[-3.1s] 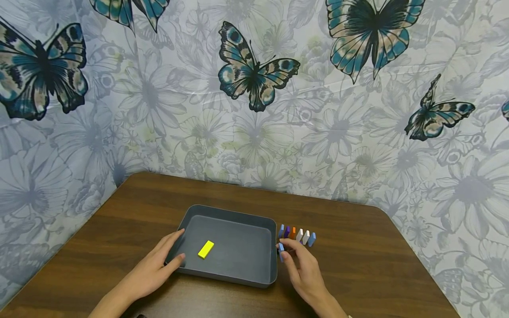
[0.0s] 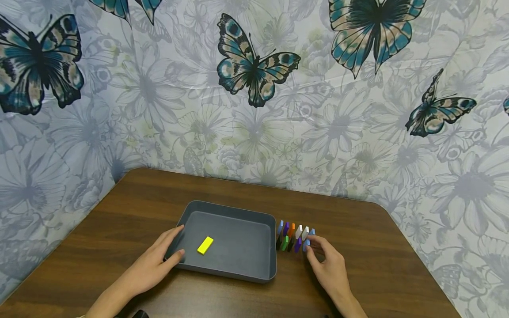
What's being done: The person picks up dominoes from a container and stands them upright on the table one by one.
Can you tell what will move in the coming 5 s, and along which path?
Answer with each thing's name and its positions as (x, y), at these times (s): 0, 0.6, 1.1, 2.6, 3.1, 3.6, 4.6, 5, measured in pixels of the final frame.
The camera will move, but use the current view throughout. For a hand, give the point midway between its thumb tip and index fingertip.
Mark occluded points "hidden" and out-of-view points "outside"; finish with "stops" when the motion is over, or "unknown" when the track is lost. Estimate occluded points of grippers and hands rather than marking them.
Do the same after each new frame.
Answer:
light blue domino: (306, 246) (306, 245) (302, 244) hidden (319, 251) stops
right hand: (308, 245) (307, 247) (307, 247) (285, 246) (277, 245) stops

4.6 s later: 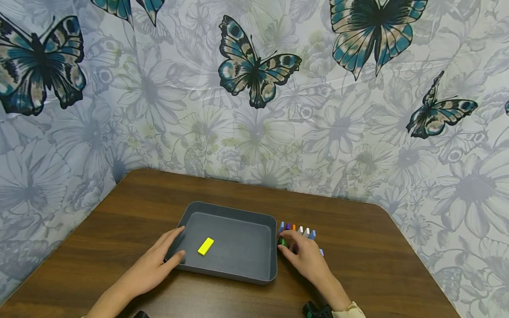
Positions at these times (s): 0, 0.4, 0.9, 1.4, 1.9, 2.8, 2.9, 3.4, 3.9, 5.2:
right hand: (279, 245) (279, 245) (280, 244) (282, 244) (283, 244) (283, 245) (283, 245) (288, 247) (292, 251) (295, 249)

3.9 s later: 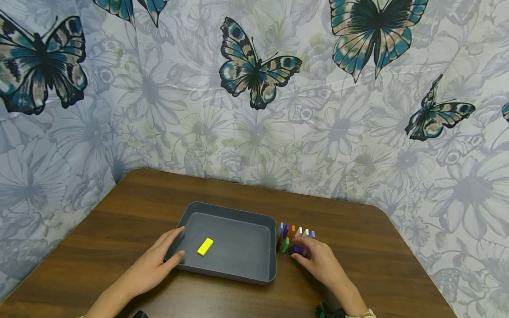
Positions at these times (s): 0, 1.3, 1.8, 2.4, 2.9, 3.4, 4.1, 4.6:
purple domino: (299, 250) (305, 252) (310, 253) (310, 253) (310, 253) (311, 267) (310, 260) (306, 252)
right hand: (292, 252) (295, 250) (295, 247) (292, 246) (295, 246) (309, 262) (306, 263) (304, 252)

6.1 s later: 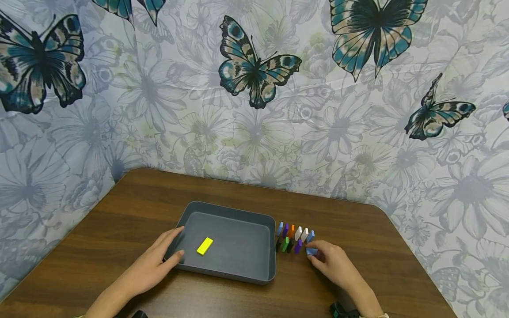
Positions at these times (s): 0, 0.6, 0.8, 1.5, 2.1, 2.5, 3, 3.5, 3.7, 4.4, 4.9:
right hand: (308, 255) (307, 251) (307, 249) (305, 247) (304, 249) (303, 249) (303, 248) (304, 241) (298, 240) (262, 239) (233, 240)

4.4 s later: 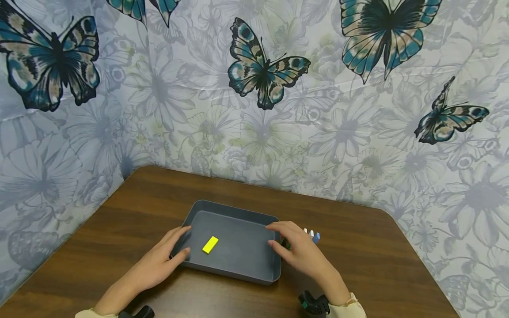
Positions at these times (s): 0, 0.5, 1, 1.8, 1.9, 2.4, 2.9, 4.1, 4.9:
yellow domino: (210, 245) (210, 245) (210, 245) (209, 246) (210, 247) (214, 249) (217, 247) (238, 245) hidden
right hand: (267, 239) (239, 239) (217, 246) (205, 251) (205, 251) (207, 254) (210, 252) (236, 250) unknown

